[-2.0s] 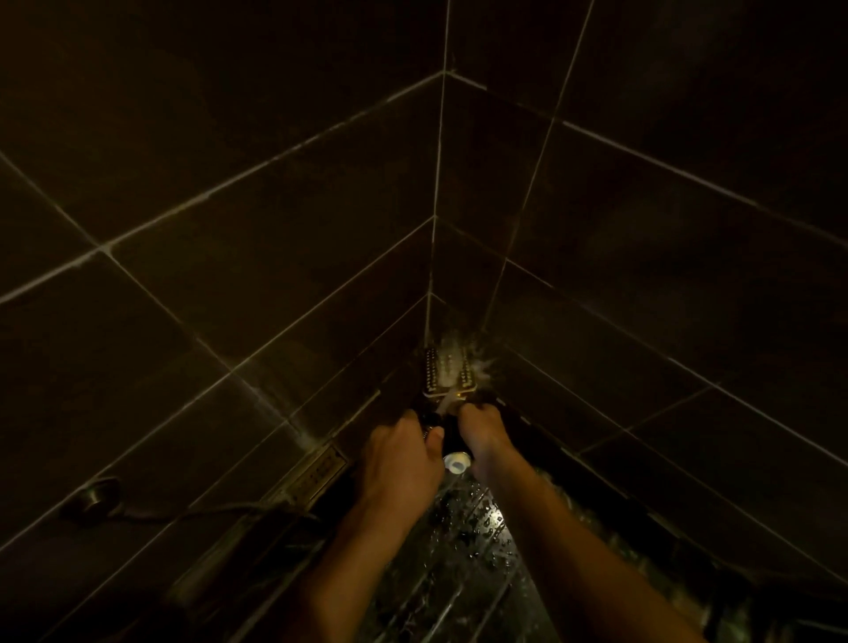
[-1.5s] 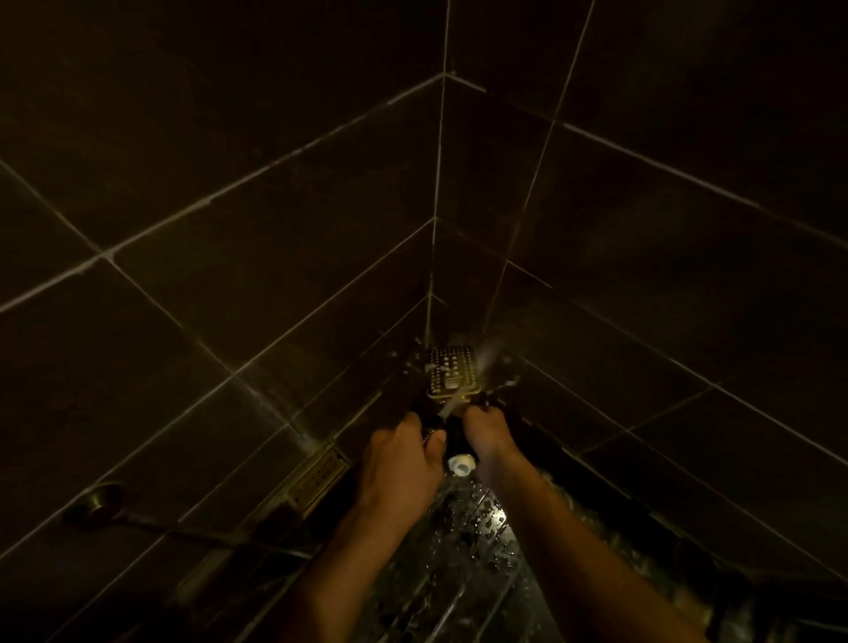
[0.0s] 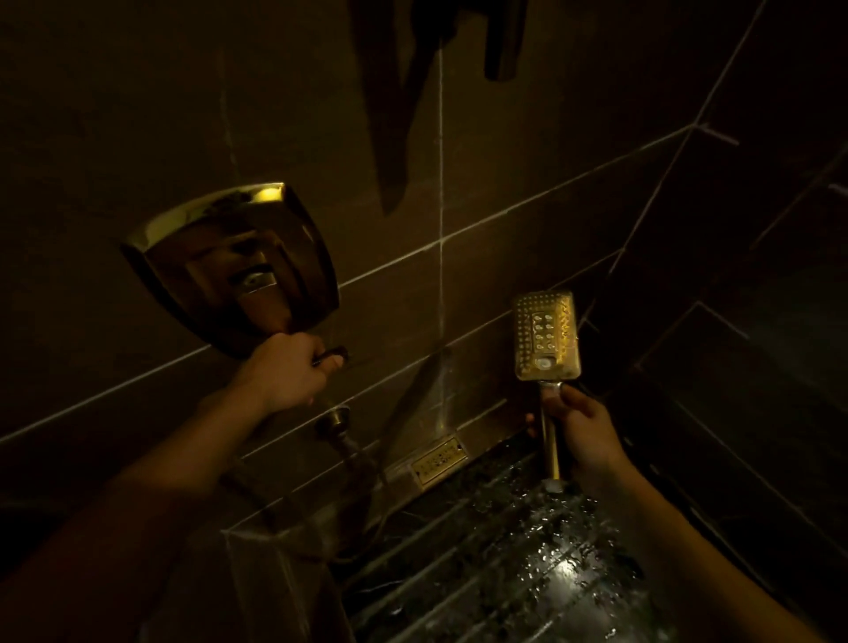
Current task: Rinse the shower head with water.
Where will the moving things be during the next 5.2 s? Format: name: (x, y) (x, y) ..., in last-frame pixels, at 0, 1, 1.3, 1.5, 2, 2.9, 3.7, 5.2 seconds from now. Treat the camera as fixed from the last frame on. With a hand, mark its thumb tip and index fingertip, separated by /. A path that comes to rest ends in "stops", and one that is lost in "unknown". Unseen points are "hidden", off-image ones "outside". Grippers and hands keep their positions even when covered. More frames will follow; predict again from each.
rectangular chrome shower head: (549, 365) (805, 250) outside outside hidden hidden hidden hidden
flexible metal shower hose: (358, 544) (609, 381) outside outside outside outside outside hidden
metal faucet lever: (272, 312) (264, 329) stops
left hand: (340, 356)/(328, 372) (611, 391)/(623, 397) outside outside outside outside outside unknown
right hand: (549, 394)/(533, 390) (829, 298)/(807, 265) outside outside unknown

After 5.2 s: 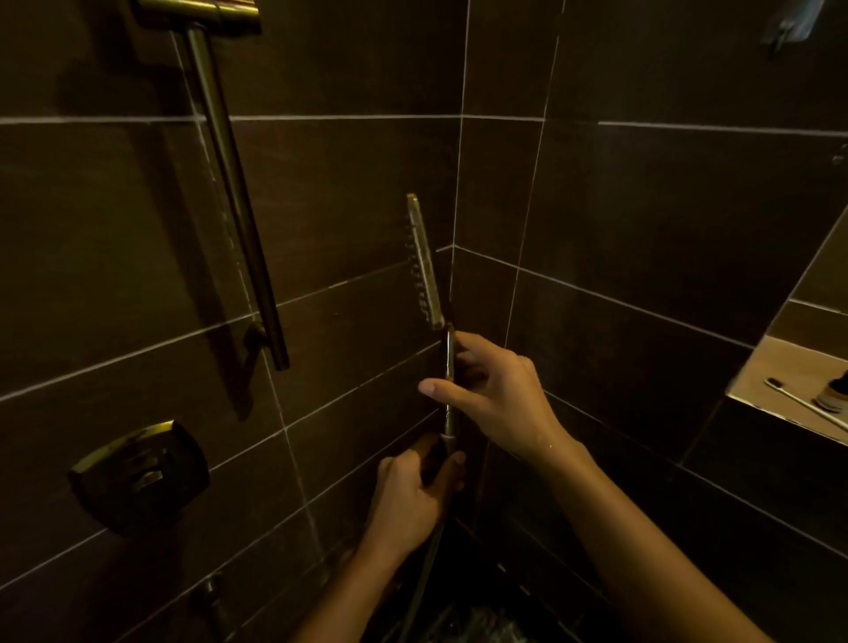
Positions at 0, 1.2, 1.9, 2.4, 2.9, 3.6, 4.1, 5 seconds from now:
rectangular chrome shower head: (433, 302) (478, 300) (427, 306) (462, 300) (478, 307) (454, 305) (474, 301) (494, 321)
flexible metal shower hose: (428, 563) (439, 564) (439, 569) (436, 568) (436, 573) (430, 572) (430, 577) (432, 591)
left hand: (459, 458)/(460, 444) (464, 458)/(468, 445) (469, 465)/(472, 454) (465, 465)/(466, 455) (464, 467)/(471, 455) (463, 464)/(472, 456) (463, 465)/(466, 459) (464, 481)/(471, 467)
right hand: (429, 383)/(433, 334) (453, 375)/(449, 342) (431, 399)/(441, 377) (434, 396)/(445, 358) (439, 398)/(444, 363) (456, 397)/(442, 359) (454, 400)/(442, 362) (428, 423)/(442, 370)

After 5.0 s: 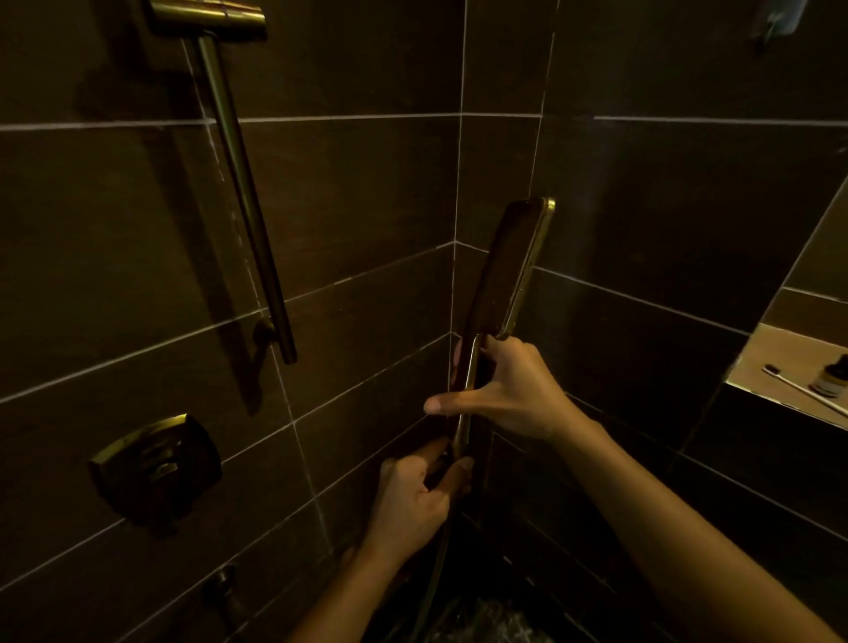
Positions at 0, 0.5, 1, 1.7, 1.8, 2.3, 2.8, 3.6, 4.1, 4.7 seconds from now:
rectangular chrome shower head: (494, 308) (497, 314) (476, 324) (454, 387) (449, 394) (477, 448) (501, 475) (491, 481) (485, 478) (468, 469)
flexible metal shower hose: (439, 563) (439, 574) (483, 583) (464, 560) (465, 557) (361, 610) (364, 636) (371, 621) (359, 630) (361, 601)
left hand: (468, 462)/(474, 448) (467, 470)/(475, 472) (514, 499)/(512, 519) (454, 516)/(447, 491) (382, 504)/(378, 495) (175, 509)/(163, 498) (173, 501)/(163, 505) (175, 501)/(159, 505) (178, 504)/(166, 503) (183, 507)/(173, 507)
right hand: (432, 405)/(445, 356) (454, 393)/(442, 376) (446, 364)/(458, 393) (438, 405)/(433, 418) (435, 414)/(435, 430) (466, 469)/(469, 481) (486, 491)/(493, 500) (481, 502)/(482, 505) (474, 499)/(476, 503) (460, 486)/(466, 494)

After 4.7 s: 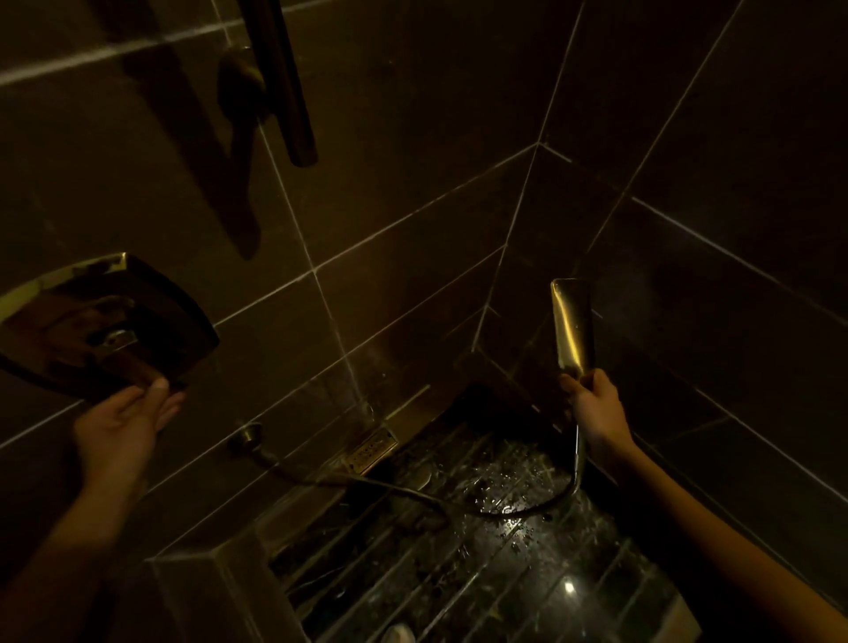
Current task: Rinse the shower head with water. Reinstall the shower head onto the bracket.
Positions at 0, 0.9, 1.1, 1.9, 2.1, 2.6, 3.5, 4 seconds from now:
rectangular chrome shower head: (575, 353) (830, 152) outside hidden hidden hidden hidden hidden
flexible metal shower hose: (424, 500) (667, 461) (764, 420) outside outside hidden hidden hidden
metal faucet lever: (130, 367) (95, 470) (95, 470) hidden hidden hidden hidden hidden
left hand: (166, 387)/(156, 382) (716, 357)/(712, 325) (817, 257)/(768, 222) unknown
right hand: (561, 375)/(568, 385) (780, 209)/(716, 188) outside/(834, 43) unknown

